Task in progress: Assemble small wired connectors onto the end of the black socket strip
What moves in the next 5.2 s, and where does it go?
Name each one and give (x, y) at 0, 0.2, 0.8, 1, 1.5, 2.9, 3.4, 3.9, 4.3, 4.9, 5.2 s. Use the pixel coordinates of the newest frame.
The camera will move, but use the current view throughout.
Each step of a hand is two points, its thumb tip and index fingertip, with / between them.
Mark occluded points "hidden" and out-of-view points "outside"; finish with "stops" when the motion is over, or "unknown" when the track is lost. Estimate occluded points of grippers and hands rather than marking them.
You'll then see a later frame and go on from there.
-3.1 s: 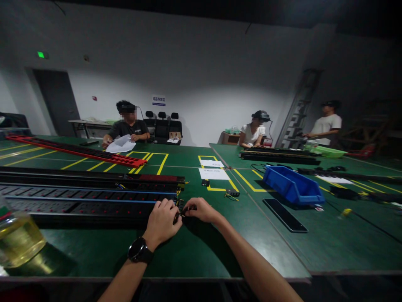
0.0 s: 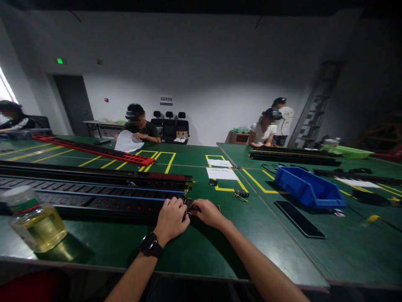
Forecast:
small brass pin: (219, 207) (219, 207) (219, 207) (219, 207) (219, 207) (219, 207) (216, 205) (213, 203) (207, 194) (199, 198) (208, 196)
left hand: (186, 214)/(185, 214) (186, 214)/(185, 214) (186, 214)/(185, 214) (186, 214)/(185, 214) (186, 214)/(185, 214) (186, 214)/(184, 214) (186, 213)/(185, 214) (189, 210)/(184, 213) (185, 205)/(183, 212) stops
right hand: (193, 212)/(191, 212) (193, 212)/(192, 212) (193, 212)/(192, 212) (193, 212)/(192, 212) (193, 212)/(192, 212) (193, 212)/(193, 213) (200, 202)/(200, 204) (214, 201)/(220, 207) (207, 194)/(205, 197) (200, 200)/(198, 198) (211, 195)/(210, 196)

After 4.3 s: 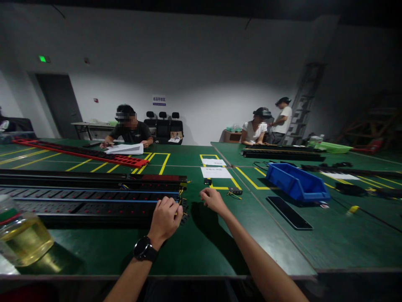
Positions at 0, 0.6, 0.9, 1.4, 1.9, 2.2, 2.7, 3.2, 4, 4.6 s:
short yellow wire: (236, 196) (236, 196) (236, 196) (227, 194) (219, 193) (215, 191) (211, 189) (211, 189) (209, 189) (188, 182)
small brass pin: (202, 194) (194, 198) (202, 196) stops
right hand: (202, 194)/(200, 197) (195, 200)/(192, 199) (206, 194)/(205, 196) (228, 191)/(222, 188) (222, 196)/(218, 195) (219, 193)/(218, 195) (214, 194)/(210, 192) (214, 190)/(214, 192) (210, 191)/(211, 190) (193, 180)/(196, 181)

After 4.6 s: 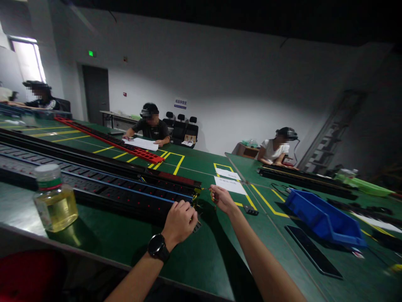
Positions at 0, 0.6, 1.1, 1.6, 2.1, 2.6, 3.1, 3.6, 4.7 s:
small black connector housing: hidden hidden hidden hidden (221, 191) (224, 192) (219, 190) (208, 186) (207, 190)

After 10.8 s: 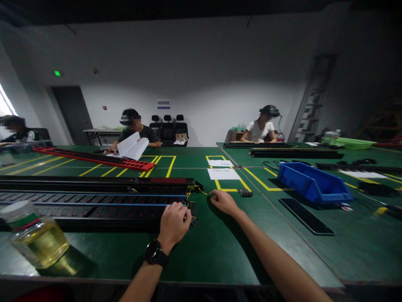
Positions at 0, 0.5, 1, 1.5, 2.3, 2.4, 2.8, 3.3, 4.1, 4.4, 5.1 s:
black wired terminal block: (193, 221) (193, 221) (190, 213) (190, 212) (192, 223) stops
left hand: (187, 210)/(186, 218) (187, 209)/(186, 217) (189, 212)/(190, 211) (190, 211)/(190, 213) (181, 194)/(182, 195) (182, 192)/(183, 193) (183, 190)/(184, 190) (184, 190)/(184, 189) (186, 191)/(186, 193) (186, 190)/(186, 191) (191, 193)/(191, 191)
right hand: (213, 199)/(210, 197) (207, 194)/(206, 192) (192, 210)/(193, 207) (192, 207)/(194, 207) (206, 203)/(203, 201) stops

